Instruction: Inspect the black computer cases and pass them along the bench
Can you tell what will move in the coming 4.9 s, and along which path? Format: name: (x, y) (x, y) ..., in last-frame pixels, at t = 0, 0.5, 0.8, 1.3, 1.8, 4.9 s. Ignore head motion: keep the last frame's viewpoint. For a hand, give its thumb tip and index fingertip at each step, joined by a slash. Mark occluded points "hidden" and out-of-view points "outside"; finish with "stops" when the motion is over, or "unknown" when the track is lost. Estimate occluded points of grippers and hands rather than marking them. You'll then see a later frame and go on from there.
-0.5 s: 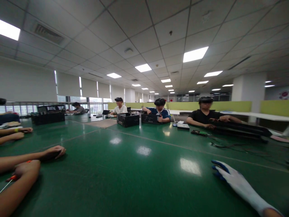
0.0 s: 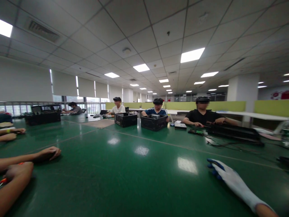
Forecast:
black computer case with light blue fan: (154, 123) (154, 123) (158, 138) (163, 153) outside hidden
right hand: (215, 163)/(211, 161) (214, 164)/(208, 159) (213, 166)/(207, 161) (221, 162)/(212, 158) (221, 173)/(214, 166) outside/(152, 210)

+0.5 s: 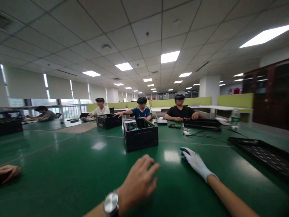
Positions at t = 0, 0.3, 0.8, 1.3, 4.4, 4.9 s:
black computer case with light blue fan: (140, 134) (144, 136) (149, 149) outside hidden hidden
left hand: (156, 178)/(161, 164) (143, 131)/(140, 131) (141, 148)/(136, 147) outside outside outside
right hand: (185, 152)/(182, 149) (185, 154)/(181, 150) (190, 150)/(185, 147) (190, 159)/(186, 154) outside/(128, 205) outside

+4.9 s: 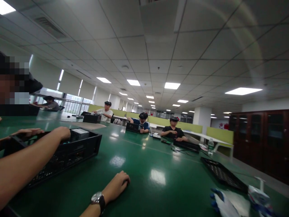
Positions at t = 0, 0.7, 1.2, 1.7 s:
left hand: (126, 183)/(129, 185) (128, 179)/(129, 182) (129, 189)/(133, 192) (132, 194)/(136, 197)
right hand: (213, 193)/(207, 188) outside/(190, 207) unknown

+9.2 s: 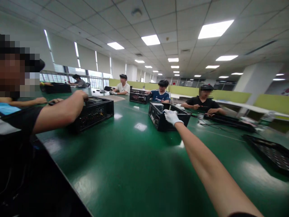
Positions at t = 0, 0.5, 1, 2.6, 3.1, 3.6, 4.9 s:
black computer case with light blue fan: (168, 117) (193, 177) outside (209, 213) (199, 199) outside (130, 116)
black open computer case: (139, 96) (139, 96) (139, 96) (139, 96) (139, 96) (139, 96) (171, 113)
right hand: (163, 115)/(164, 113) (183, 165)/(172, 153) (279, 174)/(239, 154) outside outside outside (195, 143)/(192, 139)

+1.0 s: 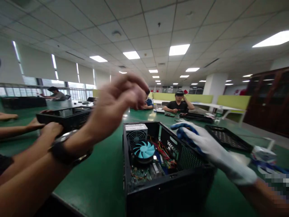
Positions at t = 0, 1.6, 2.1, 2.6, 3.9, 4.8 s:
black computer case with light blue fan: (163, 166) (149, 157) (147, 154) (123, 163) (110, 118) (110, 118)
black open computer case: (115, 102) (115, 102) (115, 102) (115, 102) (148, 113) (147, 116)
right hand: (181, 129)/(172, 127) (197, 182)/(183, 158) (184, 167)/(177, 152) (144, 176)/(138, 160) (166, 134)/(165, 132) (173, 131)/(171, 131)

